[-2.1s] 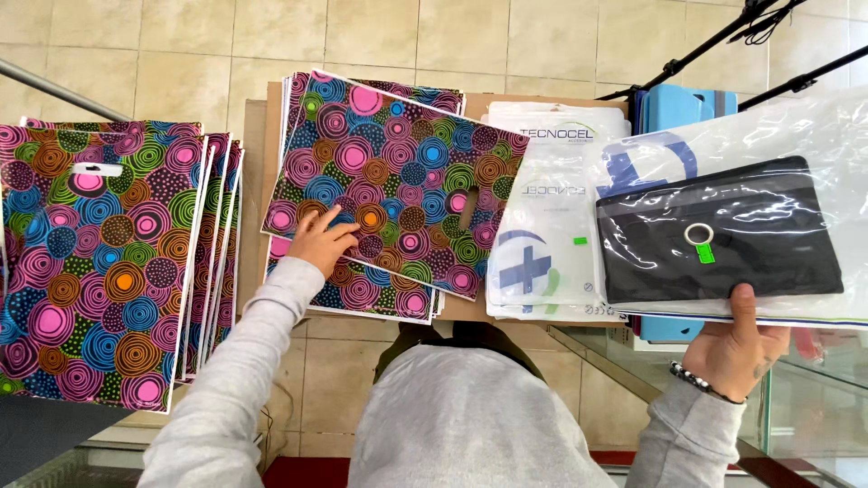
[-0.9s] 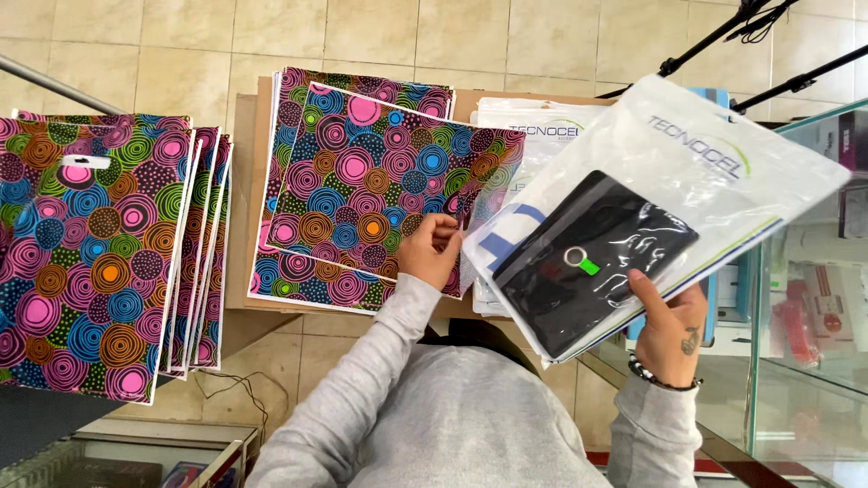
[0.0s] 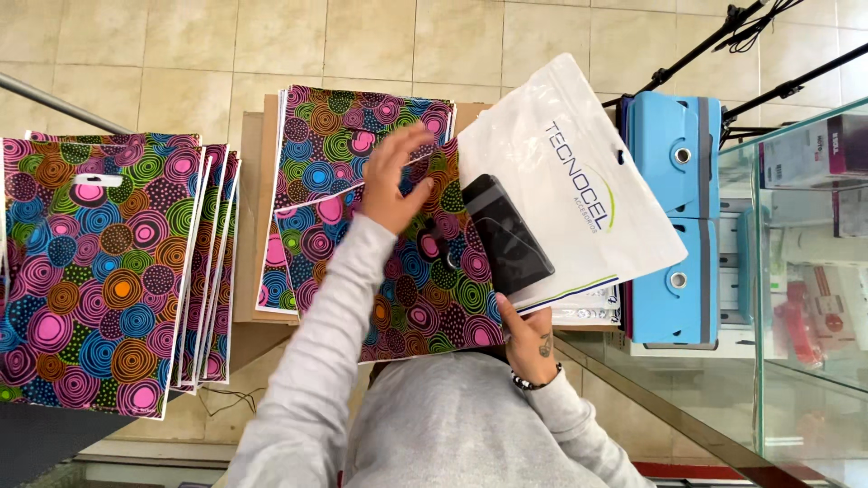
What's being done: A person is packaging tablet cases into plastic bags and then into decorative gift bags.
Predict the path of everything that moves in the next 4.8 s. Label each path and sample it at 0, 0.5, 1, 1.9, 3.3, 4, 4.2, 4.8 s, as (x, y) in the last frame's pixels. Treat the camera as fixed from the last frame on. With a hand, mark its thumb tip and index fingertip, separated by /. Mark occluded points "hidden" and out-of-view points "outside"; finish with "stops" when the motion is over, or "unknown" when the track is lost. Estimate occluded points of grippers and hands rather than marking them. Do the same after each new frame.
black tablet case in Tecnocel pouch: (549, 210) (508, 165) hidden hidden hidden hidden hidden hidden
colorful circle-patterned gift bag: (407, 264) (408, 242) (396, 243) (115, 275) (100, 267) stops
light blue tablet case: (674, 282) (674, 282) (674, 282) (674, 282) (674, 282) outside outside outside
left hand: (431, 175)/(433, 138) (377, 169)/(370, 150) (242, 273)/(179, 273) outside (503, 321)/(505, 288) (649, 317)/(626, 276) (656, 310)/(624, 278) (564, 320)/(565, 302)
right hand: (498, 295)/(516, 264) (511, 269)/(556, 221) (563, 232)/(604, 180) (141, 163)/(143, 163) (597, 287)/(596, 286) (655, 356)/(648, 352) (687, 350)/(657, 337) (741, 350)/(723, 335)

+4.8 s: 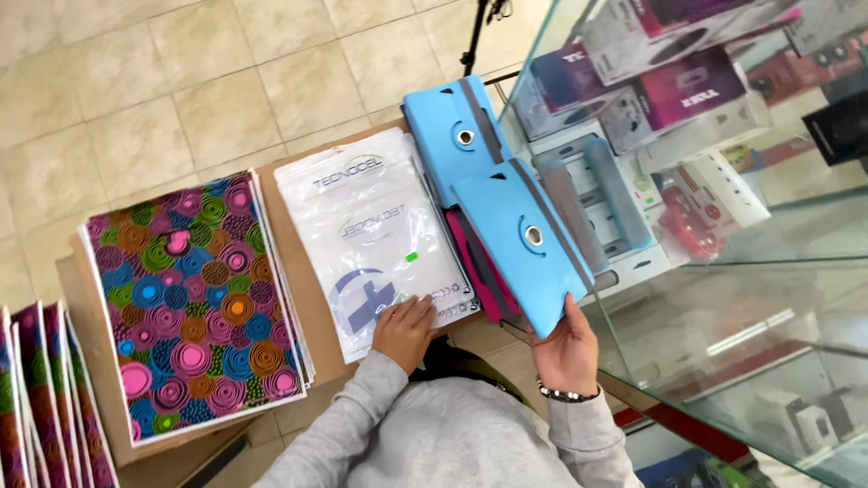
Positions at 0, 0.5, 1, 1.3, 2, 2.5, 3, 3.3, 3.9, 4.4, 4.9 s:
light blue tablet case: (526, 241) (427, 229) (385, 226) (363, 238) (365, 259) (385, 298) (89, 411) outside outside outside outside
white Tecnocel plastic pouch: (373, 241) (376, 248) (296, 292) (296, 284) (266, 301) (235, 295) (258, 308) (150, 329) (193, 345) (162, 354) (164, 360)
left hand: (441, 326)/(435, 308) (451, 332)/(428, 333) (239, 384)/(250, 381) (283, 322)/(284, 313) (350, 304)/(356, 287) (330, 321)/(306, 309) (364, 385)/(317, 315) (229, 428)/(194, 340) (95, 393)/(38, 383) (123, 385)/(85, 364) (138, 387)/(129, 383)
right hand: (573, 295)/(555, 287) (541, 254)/(528, 232) (526, 249)/(515, 232) (511, 248)/(501, 236) (515, 275)/(518, 238) (492, 268)/(475, 231) (353, 311)/(352, 234) (270, 340)/(264, 257) (215, 291)/(211, 282) (72, 395)/(65, 368) (125, 359)/(132, 366)

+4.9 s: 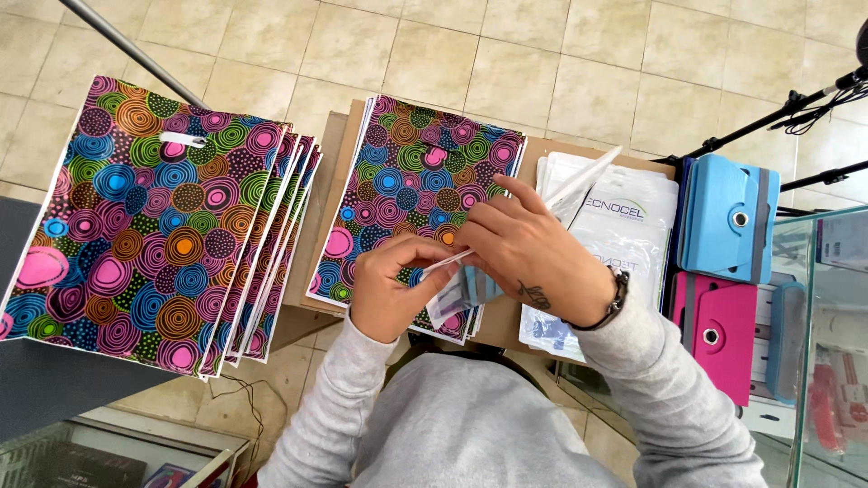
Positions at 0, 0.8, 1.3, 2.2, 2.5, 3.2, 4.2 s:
light blue tablet case: (475, 285) (496, 281) (505, 280) (515, 283) (519, 281) (553, 271) (576, 271)
white Tecnocel plastic pouch: (481, 258) (483, 267) (492, 270) (511, 265) (515, 263) (550, 259) (586, 253)
left hand: (453, 266)/(453, 259) (469, 280)/(458, 261) (469, 293)/(462, 262) (497, 270)/(494, 266) (488, 273)/(480, 269) (532, 284)/(530, 252) (568, 255)/(553, 260)
right hand: (470, 240)/(469, 249) (471, 257)/(490, 243) (500, 258)/(512, 241) (508, 259)/(521, 247) (526, 260)/(545, 245) (560, 247)/(573, 241) (589, 253)/(613, 177)

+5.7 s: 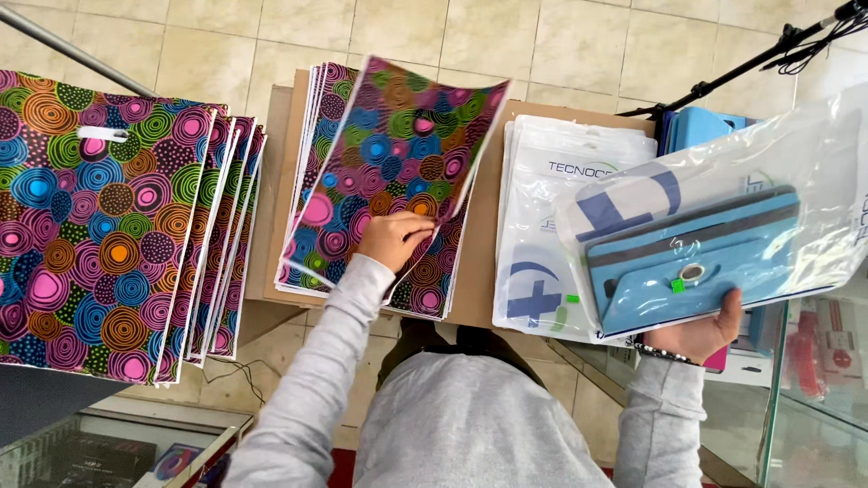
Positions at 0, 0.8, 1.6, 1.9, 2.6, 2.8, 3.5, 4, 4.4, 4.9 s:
light blue tablet case: (694, 264) (681, 273) (578, 290) (555, 262) (538, 259) (523, 255) hidden hidden hidden hidden
white Tecnocel plastic pouch: (719, 224) (706, 234) (612, 261) (603, 248) (603, 242) (588, 219) (531, 163) hidden hidden hidden
colorful circle-patterned gift bag: (400, 176) (396, 193) (397, 193) (409, 198) (441, 274) (425, 279) (493, 253) (155, 461) outside (46, 248)
left hand: (430, 232)/(434, 224) (471, 288)/(457, 279) (457, 283)/(453, 273) (459, 310)/(468, 272) (481, 198)/(498, 156) (476, 197)/(482, 183) (354, 199)/(316, 190) (97, 485)/(98, 452) unknown
right hand: (733, 292)/(715, 255) (719, 312)/(744, 278) (616, 297)/(639, 282) (583, 272)/(604, 267) (534, 282)/(498, 286) (497, 311)/(525, 272) (680, 225)/(738, 173) (471, 257)/(474, 204) (65, 152)/(51, 139) (223, 111)/(223, 116)

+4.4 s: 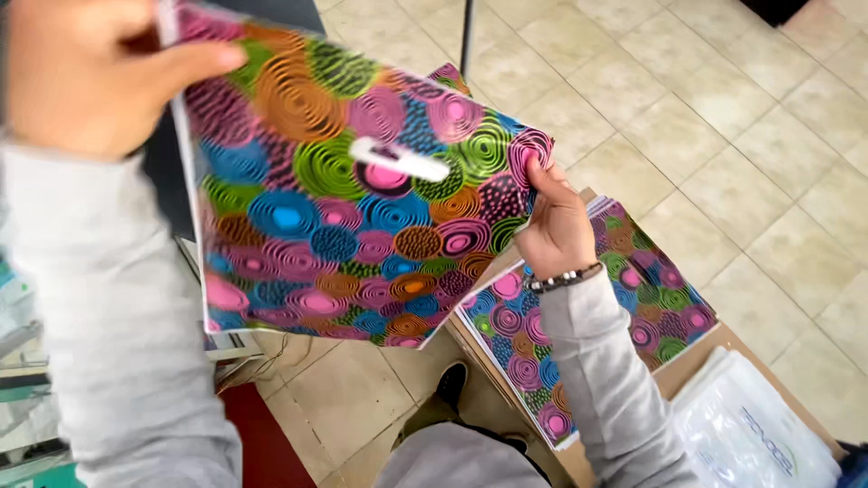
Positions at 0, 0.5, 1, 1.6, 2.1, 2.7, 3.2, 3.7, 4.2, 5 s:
colorful circle-patterned gift bag: (353, 203) (423, 207) (410, 197) (371, 166) stops
white Tecnocel plastic pouch: (739, 434) (739, 434) (739, 434) (739, 434) (739, 434) (739, 434) outside (730, 427) (707, 412) (771, 444)
right hand: (530, 166)/(530, 154) (538, 176)/(534, 179) (611, 212)/(601, 206) outside outside outside outside outside outside outside

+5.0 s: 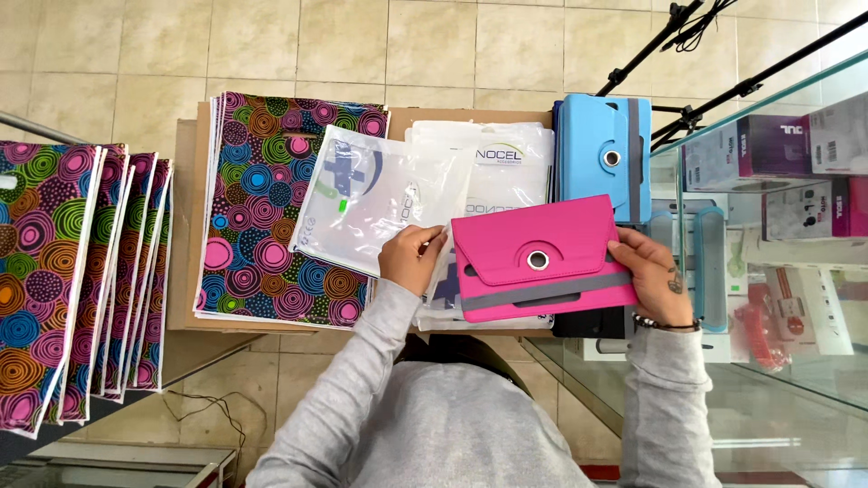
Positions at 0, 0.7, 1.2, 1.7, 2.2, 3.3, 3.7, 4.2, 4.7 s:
pink tablet case: (540, 259) (448, 250) (234, 228) (285, 288) (177, 311) (195, 292) (209, 288) (202, 297) (187, 301)
white Tecnocel plastic pouch: (380, 203) (438, 232) (305, 209) (327, 242) (291, 252) (295, 258) (295, 262) (282, 269) (277, 272)
left hand: (444, 236)/(443, 230) (466, 261)/(468, 256) (270, 216)/(267, 212) (192, 272)/(176, 265) (215, 271)/(210, 262) (220, 270)/(215, 271) (227, 282)/(228, 269) (211, 288)/(217, 282) (206, 303)/(205, 285)
right hand: (611, 245)/(600, 227) (485, 264)/(530, 214) (327, 322)/(344, 268) (374, 191)/(378, 178) (194, 269)/(206, 250) (244, 257)/(257, 243) (264, 253)/(274, 238) (235, 269)/(244, 254) (223, 272)/(240, 259)

